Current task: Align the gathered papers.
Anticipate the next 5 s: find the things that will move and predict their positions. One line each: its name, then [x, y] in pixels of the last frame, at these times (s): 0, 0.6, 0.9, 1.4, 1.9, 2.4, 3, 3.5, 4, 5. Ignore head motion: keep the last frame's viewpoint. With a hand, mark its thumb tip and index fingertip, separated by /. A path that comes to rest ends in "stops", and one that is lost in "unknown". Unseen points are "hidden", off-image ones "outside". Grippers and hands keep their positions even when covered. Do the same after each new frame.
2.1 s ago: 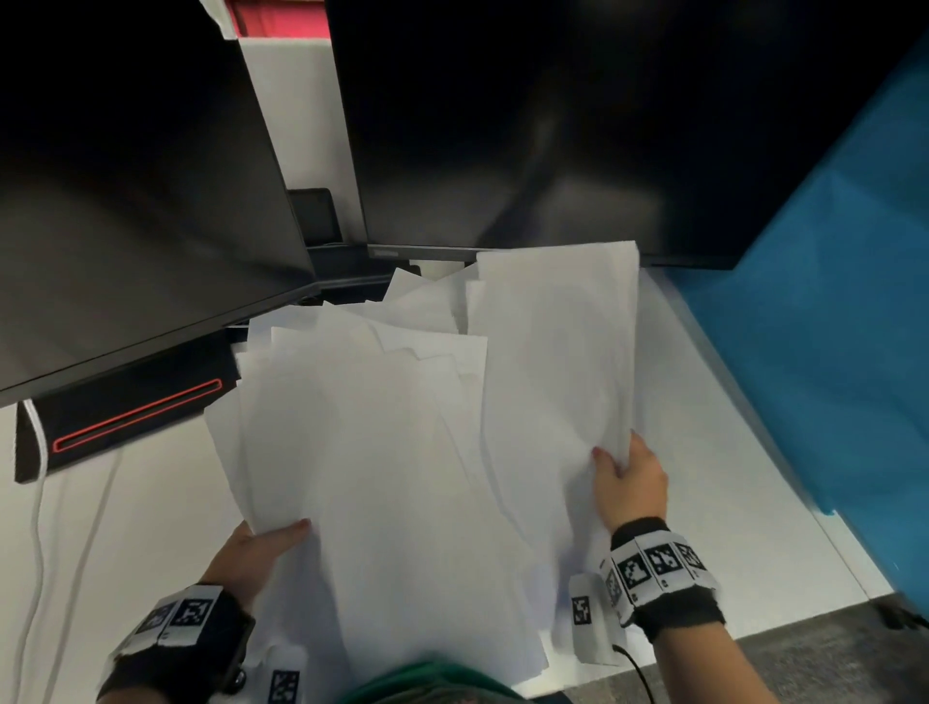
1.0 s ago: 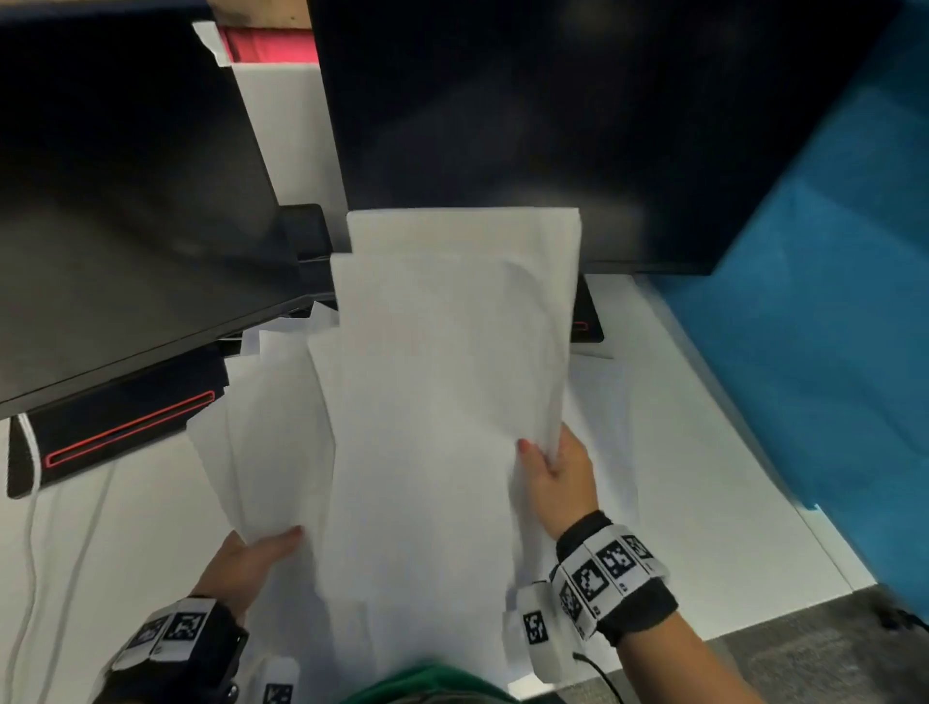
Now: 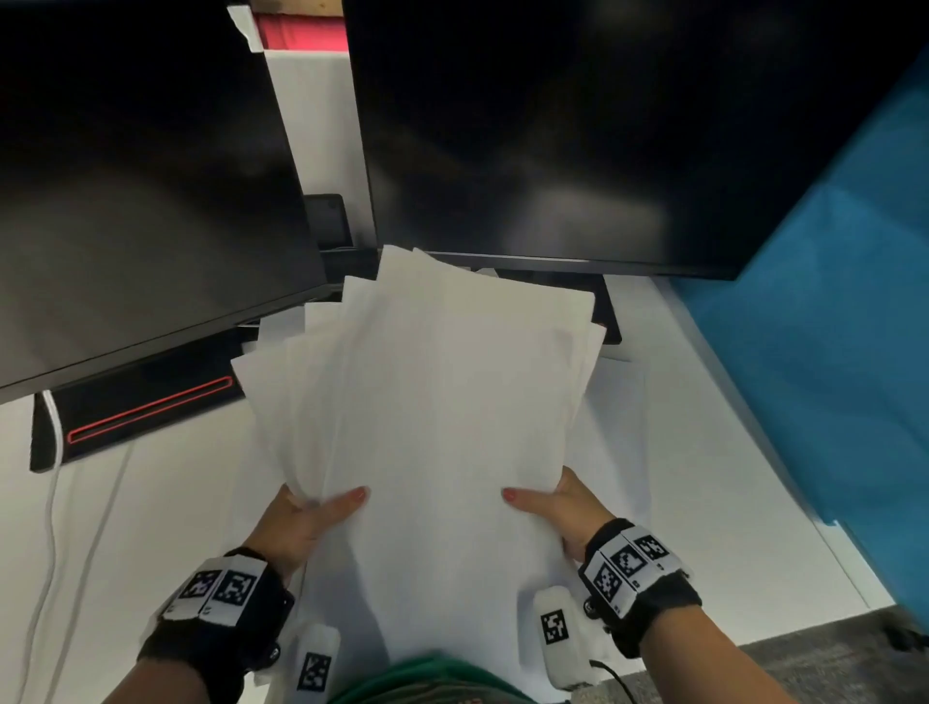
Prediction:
stack of white papers: [428, 457] [512, 470] [519, 467] [515, 469] [512, 487] [515, 499] [510, 488] [578, 443] [507, 505] [493, 518]
bunch of white paper sheets: hidden [325, 403] [352, 389] [368, 376] [384, 357] [369, 373] [309, 344] [440, 438] hidden hidden
left hand: [374, 501]/[369, 486] [267, 465]/[210, 443] [331, 457]/[286, 433] [362, 448]/[351, 454] [328, 441]/[333, 424] [301, 461]/[299, 437] [151, 437]/[179, 405] [345, 500]/[338, 481] [414, 539]/[379, 488] [413, 554]/[406, 513]
right hand: [494, 491]/[495, 470] [563, 489]/[565, 474] [564, 490]/[565, 472] [561, 492]/[557, 471] [567, 493]/[567, 477] [564, 499]/[562, 481] [567, 492]/[569, 477] [564, 499]/[566, 484] [574, 530]/[566, 517] [610, 442]/[581, 437]

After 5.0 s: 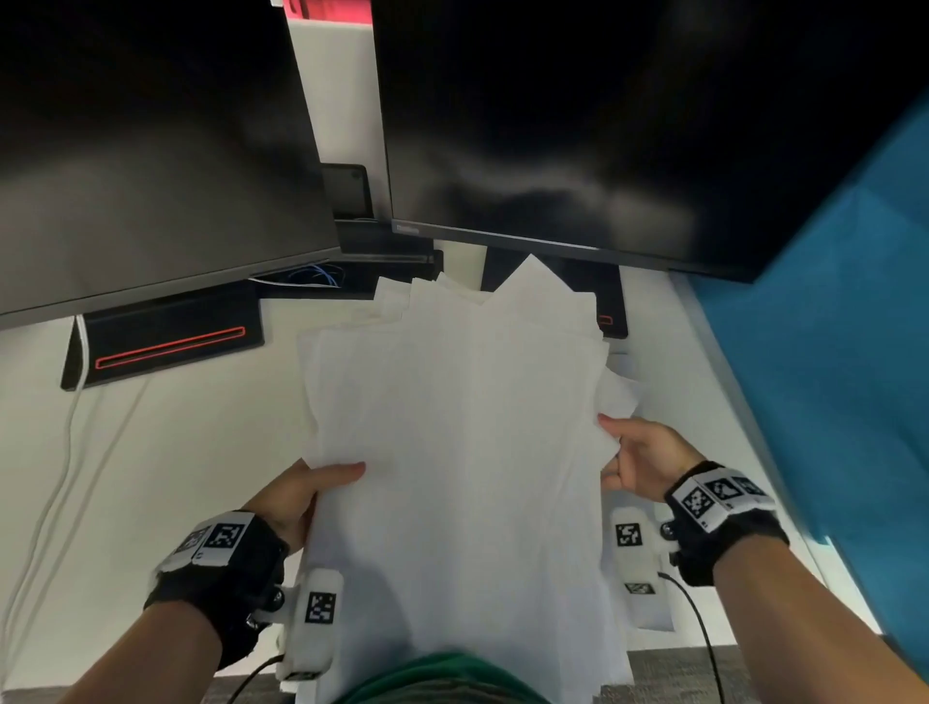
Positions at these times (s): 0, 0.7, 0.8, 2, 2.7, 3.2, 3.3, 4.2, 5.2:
stack of white papers: [462, 479] [452, 478] [444, 478] [452, 472] [438, 466] [358, 449] [367, 448] [337, 432] [349, 453]
few white paper sheets: [639, 581] [639, 581] [639, 581] [639, 581] [639, 581] [565, 450] [556, 442] [475, 408] [620, 268]
left hand: [375, 494]/[382, 465] [340, 416]/[373, 441] [379, 441]/[384, 454] [376, 517]/[395, 484] [361, 471]/[361, 469] [294, 473]/[285, 473] [303, 471]/[294, 474] [260, 445]/[255, 445] [288, 440]/[268, 445]
right hand: [587, 420]/[565, 417] [571, 396]/[548, 401] [559, 404]/[541, 409] [543, 395]/[532, 391] [500, 451]/[508, 423] [610, 447]/[657, 428] [577, 449]/[622, 413] [466, 436]/[480, 423] [602, 359]/[621, 346]

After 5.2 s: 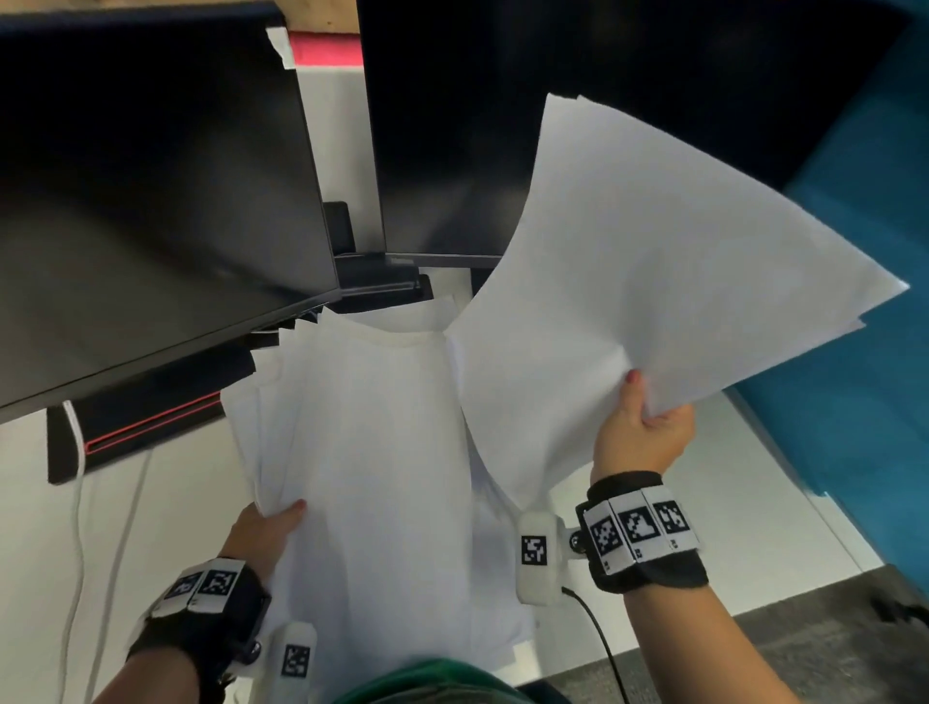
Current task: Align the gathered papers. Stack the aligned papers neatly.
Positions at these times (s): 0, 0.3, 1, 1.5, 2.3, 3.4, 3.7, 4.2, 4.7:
stack of white papers: [377, 494] [370, 500] [434, 458] [523, 468] [463, 464] [453, 297] [440, 317] [428, 330] [428, 325]
few white paper sheets: [639, 283] [632, 311] [452, 455] hidden hidden hidden hidden hidden hidden
left hand: [318, 493]/[289, 500] [308, 495]/[283, 500] [357, 485]/[357, 487] [358, 445]/[295, 424] [414, 475]/[404, 469] [374, 387]/[347, 347] [352, 408]/[325, 341] [305, 427]/[310, 334] [287, 369]/[281, 258]
right hand: [634, 369]/[648, 354] [620, 385]/[643, 367] [496, 483]/[494, 454] [575, 485]/[576, 472] [524, 469]/[534, 458] [524, 379]/[536, 336] [521, 367]/[543, 314] [531, 373]/[533, 294] [601, 282]/[614, 192]

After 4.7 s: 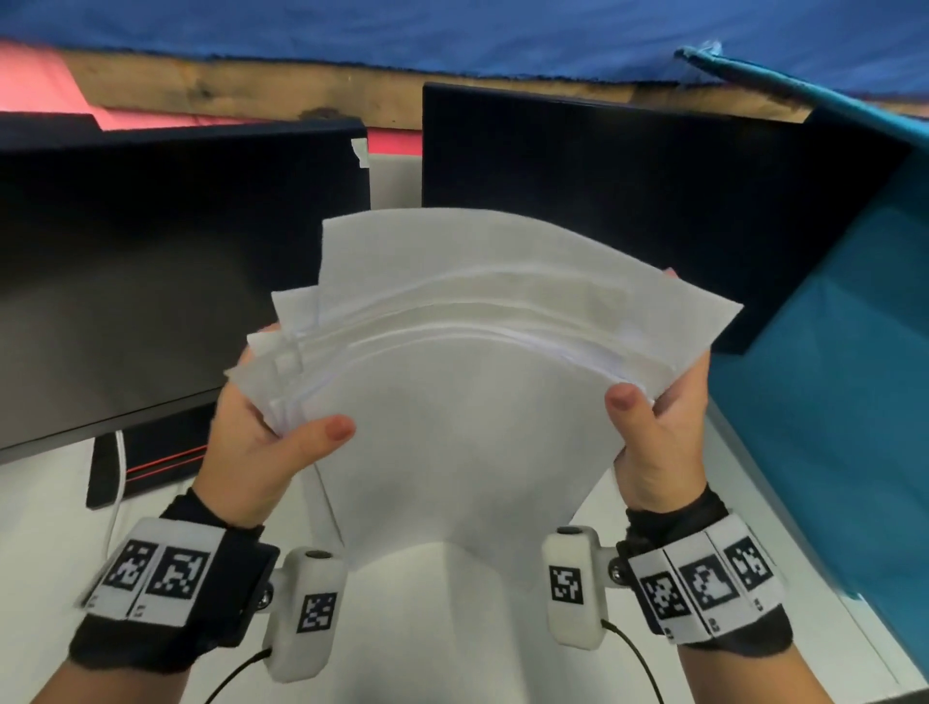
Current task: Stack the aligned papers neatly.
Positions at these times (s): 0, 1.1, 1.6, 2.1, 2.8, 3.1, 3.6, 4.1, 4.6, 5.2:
stack of white papers: [467, 399] [451, 384] [448, 372] [452, 399] [418, 420] [433, 431] [437, 434] [428, 424] [429, 427] [428, 418]
left hand: [345, 432]/[344, 330] [367, 412]/[344, 333] [377, 404]/[371, 374] [380, 404]/[302, 315] [363, 410]/[341, 340] [353, 397]/[346, 358] [367, 401]/[274, 281] [254, 316]/[235, 277] [294, 308]/[305, 313] [321, 349]/[296, 283]
right hand: [625, 379]/[639, 289] [515, 419]/[577, 349] [527, 409]/[557, 366] [547, 386]/[654, 307] [438, 378]/[435, 295] [512, 377]/[608, 250] [538, 411]/[581, 330] [589, 309]/[566, 327] [586, 320]/[562, 357] [507, 391]/[564, 317]

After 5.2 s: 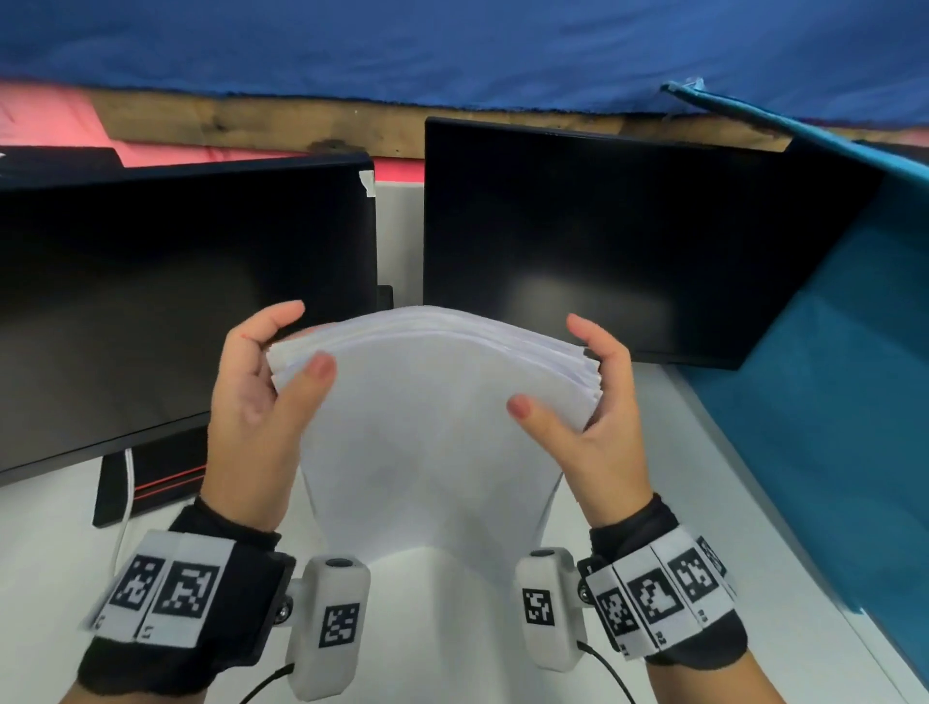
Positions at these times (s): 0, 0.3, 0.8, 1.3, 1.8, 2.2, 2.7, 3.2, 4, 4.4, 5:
stack of white papers: [433, 433] [435, 428] [435, 450] [437, 437] [441, 442] [435, 439] [436, 444] [446, 457] [383, 407] [456, 446] [438, 482]
left hand: [333, 368]/[309, 306] [378, 422]/[365, 398] [355, 448]/[325, 375] [351, 417]/[326, 372] [356, 436]/[337, 376] [347, 419]/[262, 323] [350, 406]/[256, 302] [379, 481]/[368, 432] [330, 449]/[325, 434] [228, 453]/[259, 406] [332, 502]/[313, 460]
right hand: [507, 406]/[561, 335] [497, 442]/[502, 423] [510, 440]/[559, 376] [522, 420]/[543, 378] [520, 438]/[544, 390] [533, 430]/[630, 344] [527, 405]/[596, 320] [502, 465]/[514, 439] [521, 502]/[589, 456] [582, 491]/[590, 444] [551, 510]/[559, 483]

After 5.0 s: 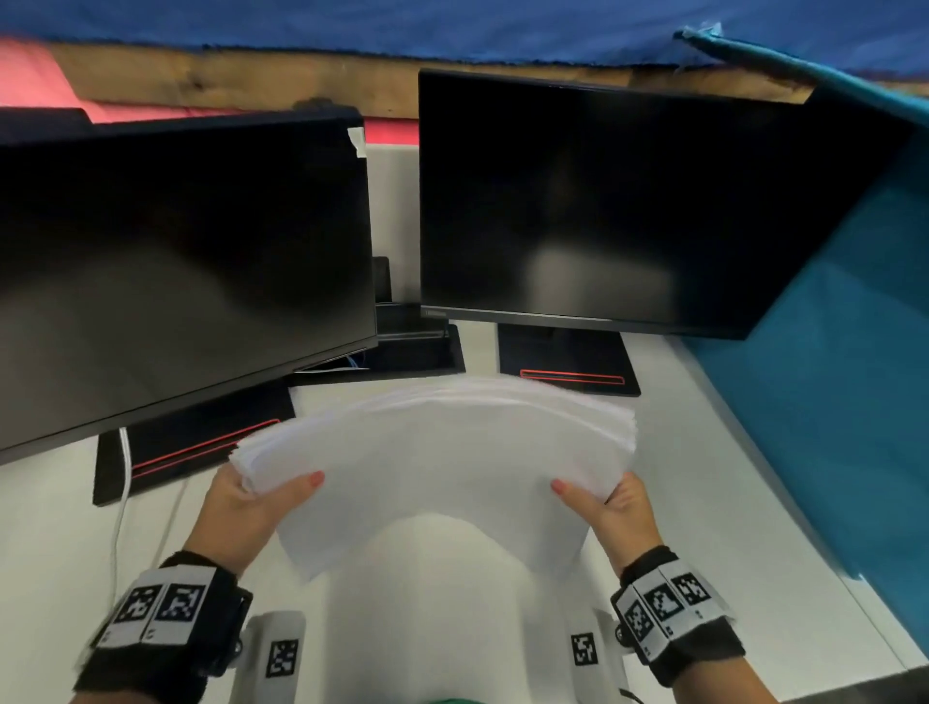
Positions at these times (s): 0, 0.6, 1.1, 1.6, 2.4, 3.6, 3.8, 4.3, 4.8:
stack of white papers: [440, 457] [434, 468] [439, 464] [437, 458] [436, 457] [436, 457] [421, 442] [428, 467] [428, 462]
left hand: [331, 478]/[310, 436] [319, 465]/[266, 408] [273, 415]/[265, 403] [277, 414]/[272, 404] [274, 408]/[271, 394] [308, 449]/[294, 409] [288, 429]/[270, 418] [304, 463]/[293, 440] [281, 412]/[258, 389]
right hand: [554, 483]/[562, 456] [606, 419]/[608, 394] [608, 396]/[605, 395] [611, 399]/[600, 411] [610, 402]/[605, 406] [562, 456]/[570, 419] [557, 444]/[560, 433] [557, 468]/[565, 443] [572, 447]/[583, 391]

